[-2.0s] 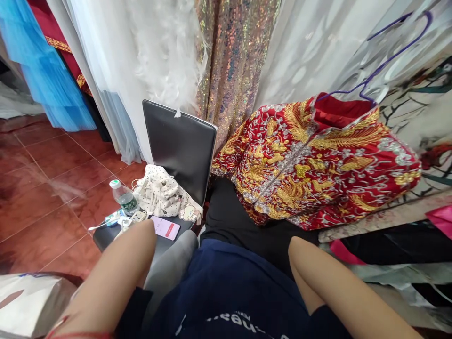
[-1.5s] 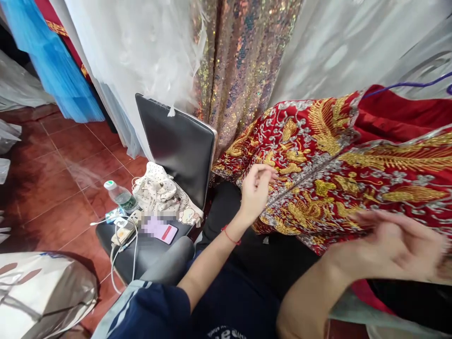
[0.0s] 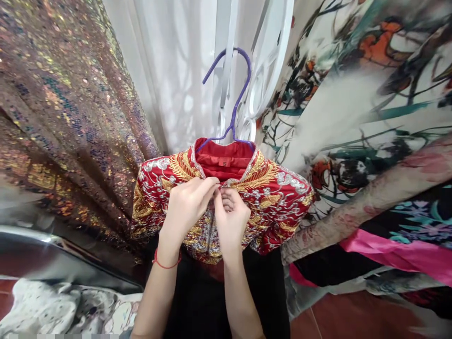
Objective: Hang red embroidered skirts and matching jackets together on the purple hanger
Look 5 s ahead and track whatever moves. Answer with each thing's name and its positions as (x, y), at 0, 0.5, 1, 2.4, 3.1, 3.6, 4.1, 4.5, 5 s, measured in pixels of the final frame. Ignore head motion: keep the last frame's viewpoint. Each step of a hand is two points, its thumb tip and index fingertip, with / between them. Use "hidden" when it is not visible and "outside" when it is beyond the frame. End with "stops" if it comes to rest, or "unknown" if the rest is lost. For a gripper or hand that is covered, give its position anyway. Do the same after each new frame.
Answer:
red and gold embroidered jacket: (220, 200) (224, 198) (224, 197) (226, 202) (229, 206) (230, 204) (238, 210) (249, 215) (255, 219)
left hand: (216, 186)/(217, 185) (216, 183)/(218, 180) (205, 219)/(207, 219) (189, 230)/(188, 238) (164, 197)/(161, 189) (179, 183)/(151, 161) (145, 144)/(143, 140) (153, 143)/(155, 145) (261, 173)/(255, 166)
right hand: (216, 190)/(216, 196) (218, 201)/(217, 210) (224, 212)/(217, 225) unknown

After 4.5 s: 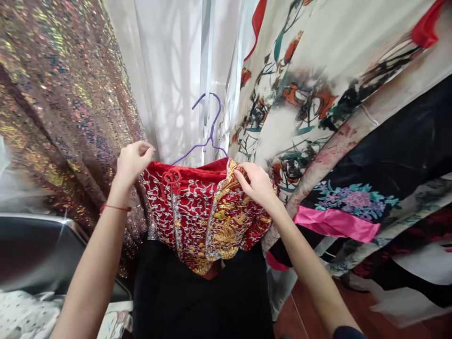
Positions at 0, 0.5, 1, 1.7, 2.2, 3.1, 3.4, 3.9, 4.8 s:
red and gold embroidered jacket: (233, 215) (242, 225) (298, 244) (240, 257) (227, 275) (194, 338) outside (211, 317) (151, 230)
purple wire hanger: (210, 138) (209, 141) (211, 141) (211, 154) stops
left hand: (154, 150)/(156, 152) (233, 169)/(230, 165) (235, 166)/(234, 164) (220, 253)/(215, 241) (205, 278)/(213, 274) (108, 235)/(135, 205) (129, 334)/(70, 316) (186, 234)/(198, 219) (82, 198)/(91, 193)
right hand: (235, 171)/(235, 175) (258, 181)/(256, 186) (396, 214)/(365, 227) (230, 250)/(222, 245) (261, 211)/(251, 202) outside outside (226, 252)/(227, 211) (156, 216)/(137, 187)

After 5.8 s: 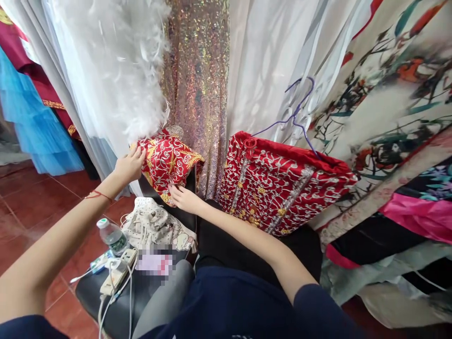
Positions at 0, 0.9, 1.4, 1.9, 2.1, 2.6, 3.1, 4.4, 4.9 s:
left hand: (142, 167)/(147, 153) (250, 140)/(249, 147) (252, 146)/(254, 148) (263, 146)/(256, 151) (258, 152)/(256, 150) (256, 154)/(253, 145) (249, 160)/(252, 145) (234, 159)/(254, 145) (255, 152)/(256, 147)
right hand: (173, 200)/(170, 197) (256, 172)/(256, 171) (267, 158)/(263, 157) (259, 179)/(256, 181) (264, 189)/(262, 194) (256, 210)/(255, 212) (254, 194)/(254, 196) (314, 169)/(311, 174) (261, 163)/(262, 165)

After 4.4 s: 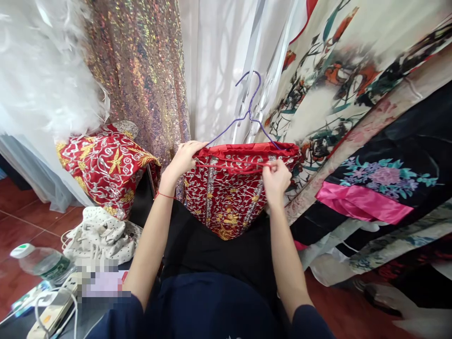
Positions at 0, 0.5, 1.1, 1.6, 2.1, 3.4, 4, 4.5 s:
left hand: (191, 160)/(211, 145) (211, 152)/(212, 146) (217, 151)/(211, 157) (219, 151)/(211, 159) (217, 151)/(213, 153) (206, 143)/(202, 148) (193, 144)/(189, 149) (184, 144)/(180, 148)
right hand: (266, 167)/(264, 172) (218, 164)/(219, 165) (213, 160)/(214, 167) (213, 158)/(214, 162) (213, 163)/(214, 172) (274, 158)/(277, 154) (278, 159)/(280, 160) (279, 160)/(280, 158)

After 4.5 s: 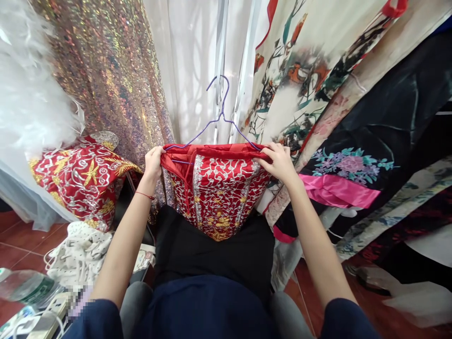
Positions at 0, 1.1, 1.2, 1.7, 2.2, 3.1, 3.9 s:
red embroidered skirt: (218, 188) (221, 190) (220, 196) (219, 211) (210, 216) (207, 209) (211, 211)
left hand: (165, 151)/(160, 155) (173, 162)/(167, 164) (176, 166)/(169, 168) (187, 196)/(187, 187) (191, 198)/(194, 201) (192, 187)/(180, 183) (194, 192)/(183, 185)
right hand: (256, 158)/(258, 157) (258, 158)/(259, 157) (259, 163)/(261, 163) (252, 192)/(255, 196) (232, 211)/(232, 215) (243, 196)/(237, 191) (235, 199)/(241, 204)

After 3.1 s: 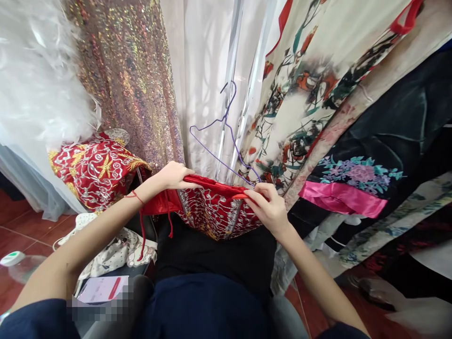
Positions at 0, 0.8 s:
right hand: (248, 196)/(243, 191) (239, 199)/(245, 204)

